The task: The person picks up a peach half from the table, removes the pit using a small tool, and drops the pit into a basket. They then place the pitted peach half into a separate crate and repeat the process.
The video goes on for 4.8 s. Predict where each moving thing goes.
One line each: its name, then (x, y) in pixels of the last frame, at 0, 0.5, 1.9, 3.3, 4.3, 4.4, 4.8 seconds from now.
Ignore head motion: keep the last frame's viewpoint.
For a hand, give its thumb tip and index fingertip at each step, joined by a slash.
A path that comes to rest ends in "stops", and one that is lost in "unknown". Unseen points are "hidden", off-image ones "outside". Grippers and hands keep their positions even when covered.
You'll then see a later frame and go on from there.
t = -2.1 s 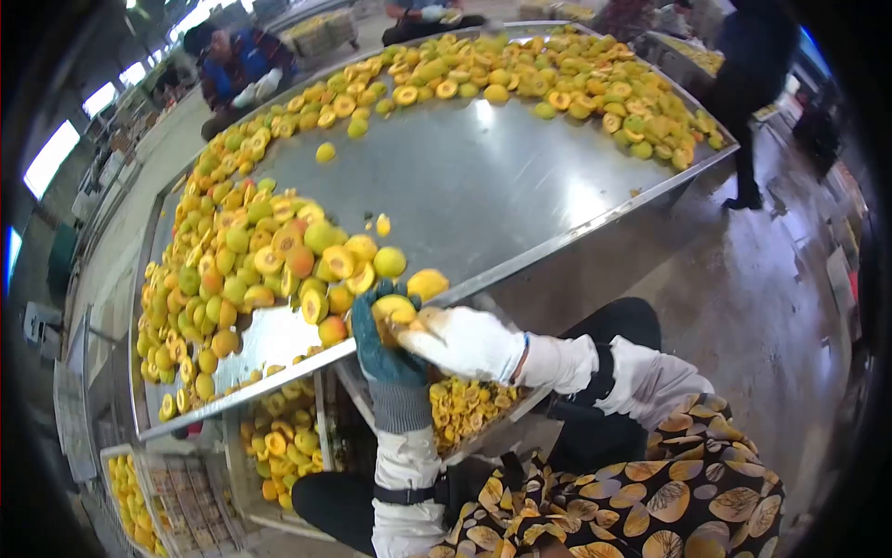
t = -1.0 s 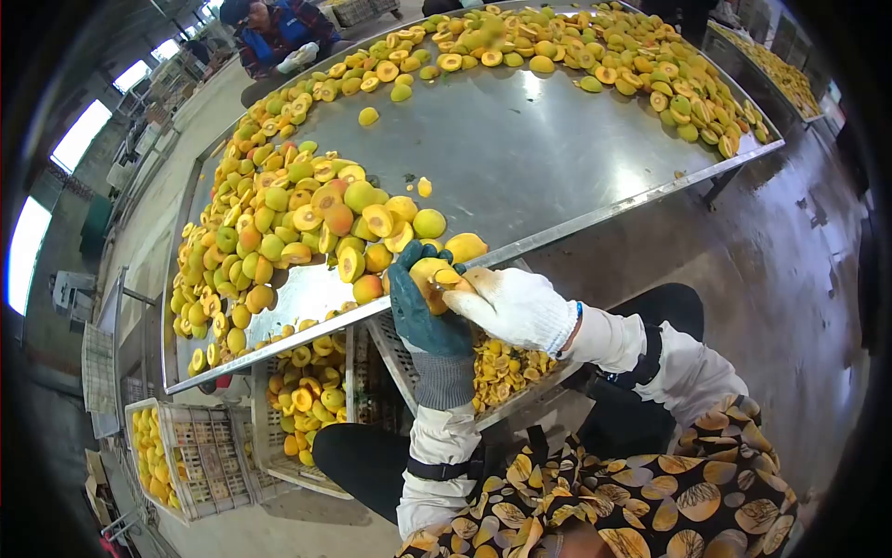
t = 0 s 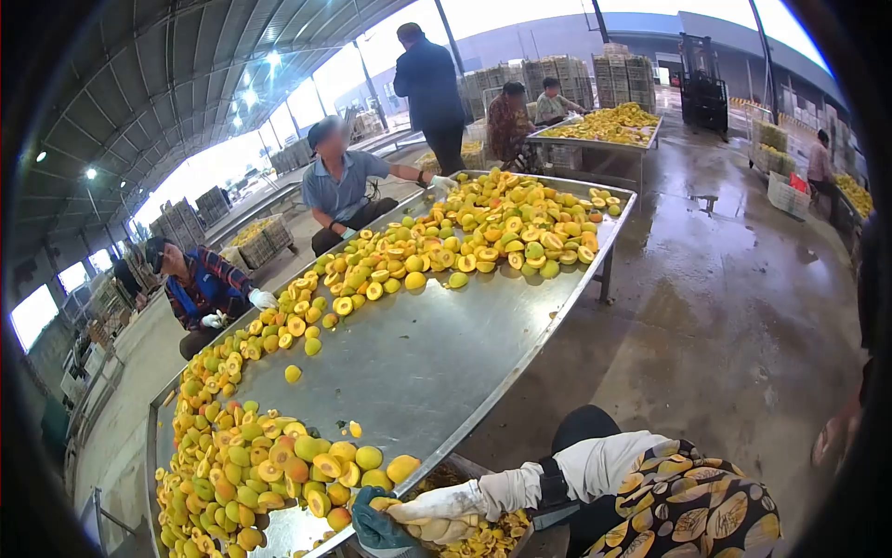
small metal pitting tool: hidden hidden (389, 510) hidden hidden (407, 549) (425, 548)
yellow peach half: (385, 504) (386, 524) (377, 525) (367, 526) (388, 525) (384, 535) hidden
left hand: (372, 513)/(375, 498) (344, 516)/(378, 512) (380, 524)/(357, 510) (349, 530)/(352, 514) (358, 514)/(389, 509) (353, 519)/(386, 517) (329, 511)/(315, 515)
right hand: (387, 510)/(412, 529) (392, 536)/(429, 544) (389, 522)/(399, 525) (381, 531)/(407, 547) (401, 541)/(425, 543) (417, 557)/(424, 544) (431, 557)/(442, 538)

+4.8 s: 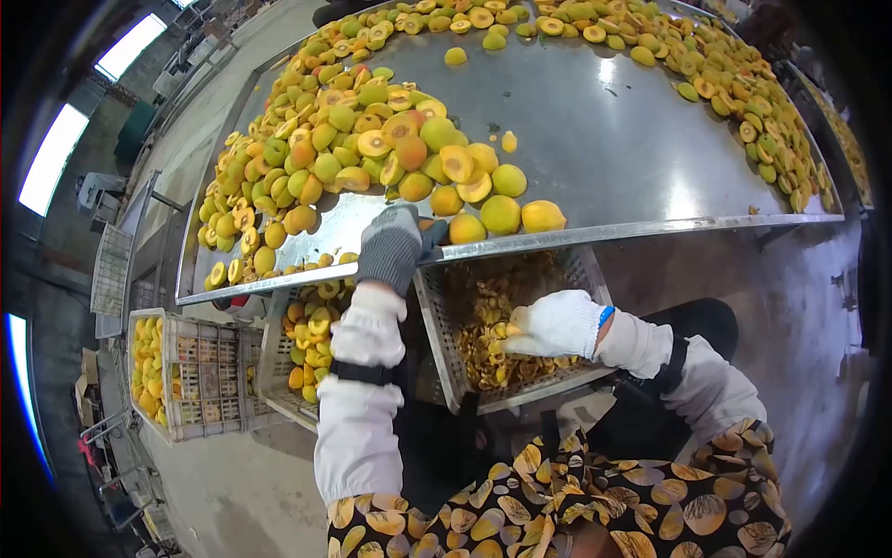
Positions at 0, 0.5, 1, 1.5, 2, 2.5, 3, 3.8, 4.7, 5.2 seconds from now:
small metal pitting tool: (507, 331) (503, 271) (501, 267) (505, 265) (506, 269) (511, 273) (527, 247) (516, 262) hidden hidden
red-blushed peach half: (425, 226) (395, 216) (487, 260) (496, 255) (498, 260) (507, 263) (496, 263) (506, 254) (514, 250) (491, 259)
left hand: (424, 220)/(401, 218) (417, 226)/(407, 196) (456, 239)/(487, 230) (454, 241)/(493, 226) (464, 246)/(494, 232) (480, 249)/(505, 238) (504, 257)/(489, 228) (486, 241)/(495, 223) (476, 230)/(529, 230) (472, 250)/(496, 240)
right hand: (507, 348)/(531, 331) (513, 291)/(523, 309) (504, 285)/(521, 283) (506, 285)/(520, 280) (507, 285)/(519, 288) (512, 291)/(523, 292) (527, 270)/(531, 270) (525, 272)/(523, 309) (532, 256)/(536, 303) (502, 296)/(520, 322)

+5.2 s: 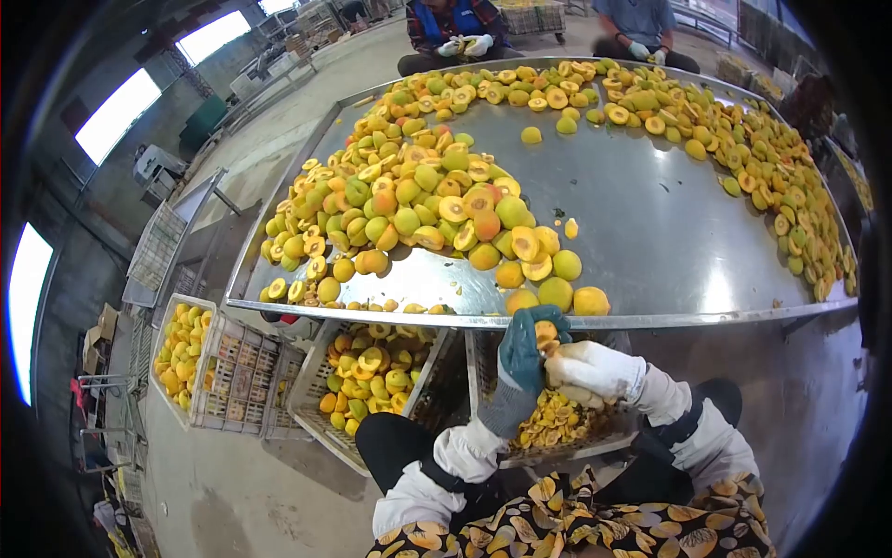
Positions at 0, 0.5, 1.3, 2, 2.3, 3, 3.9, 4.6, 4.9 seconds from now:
small metal pitting tool: hidden hidden hidden (580, 302) (562, 323) (557, 346) hidden hidden (546, 386)
yellow peach half: hidden hidden hidden (560, 321) (531, 336) (553, 342) (562, 344) (573, 345) (520, 369)
left hand: (534, 325)/(553, 319) (448, 335)/(464, 345) (422, 270)/(405, 265) (560, 337)/(557, 287) (543, 332)/(534, 306) (537, 333)/(543, 317) (547, 321)/(563, 323) (559, 311)/(586, 329) (499, 329)/(525, 341)
right hand: (552, 366)/(562, 389) (549, 406)/(558, 395) (545, 415)/(565, 404) (572, 314)/(571, 331) (566, 344)/(565, 354) (555, 370)/(574, 360) (570, 356)/(567, 388) (577, 363)/(576, 395) (553, 402)/(565, 382)

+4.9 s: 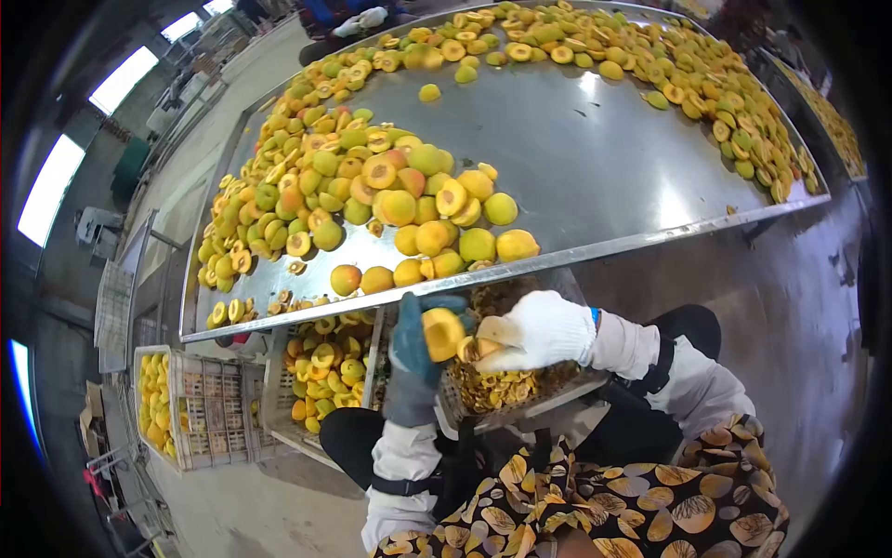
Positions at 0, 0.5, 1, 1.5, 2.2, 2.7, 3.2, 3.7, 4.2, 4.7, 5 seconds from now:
small metal pitting tool: (475, 347) (476, 341) (476, 335) (478, 296) hidden hidden hidden hidden hidden (500, 253) (481, 286)
red-blushed peach half: (346, 279) (333, 270) (320, 261) (466, 292) (472, 292) hidden hidden hidden hidden hidden hidden
orange-yellow peach half: (376, 280) (376, 280) (376, 280) (376, 280) (376, 280) (376, 280) (376, 280) (376, 280) (441, 240) (477, 284) (464, 286)
bunch of peach pits and scraps: (290, 303) (290, 303) (290, 303) (290, 303) (290, 303) (286, 304) (359, 302) (477, 296) hidden hidden hidden
left hand: (408, 299)/(445, 304) (360, 270)/(336, 270) (326, 269)/(330, 254) (437, 281)/(457, 260) (426, 276)/(460, 270) (263, 287)/(251, 299) (361, 277)/(353, 281) (463, 271)/(454, 273) (465, 248)/(447, 231) (491, 274)/(478, 251) (426, 268)/(464, 251)
right hand: (486, 363)/(497, 339) (499, 381)/(516, 362) (489, 350)/(493, 361) (480, 310)/(491, 317) (489, 303)/(507, 347) (490, 365)/(518, 355) (478, 375)/(504, 362) (507, 361)/(533, 349) (519, 303)/(530, 299) (496, 282)/(507, 290) (483, 305)/(496, 303)

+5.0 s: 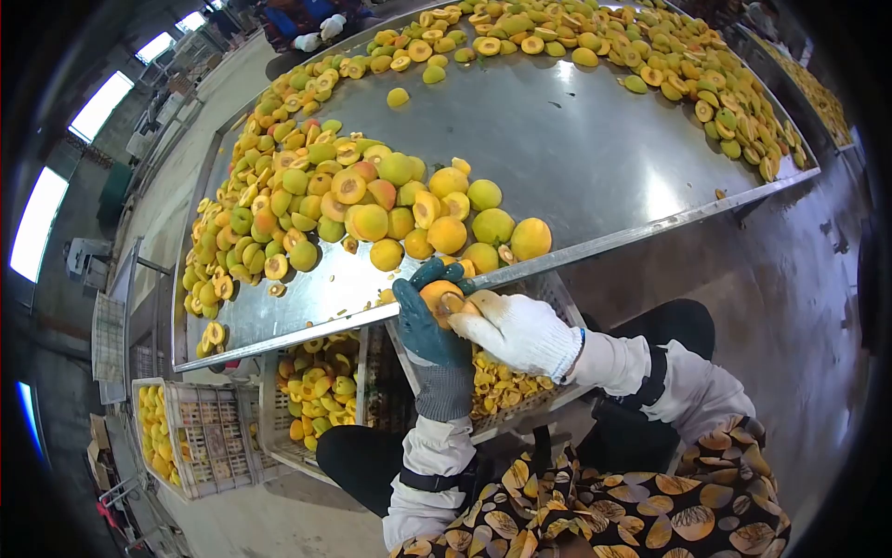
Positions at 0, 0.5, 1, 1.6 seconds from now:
small metal pitting tool: (456, 304) (453, 329) (449, 352) (444, 310)
orange-yellow peach half: (386, 254) (386, 254) (386, 254) (367, 261)
left hand: (396, 290)/(436, 268) (399, 286)/(442, 271) (303, 328)/(307, 319) (371, 260)/(371, 246)
right hand: (458, 325)/(474, 319) (455, 307)/(466, 353) (452, 365)/(481, 375) (451, 328)/(467, 346)

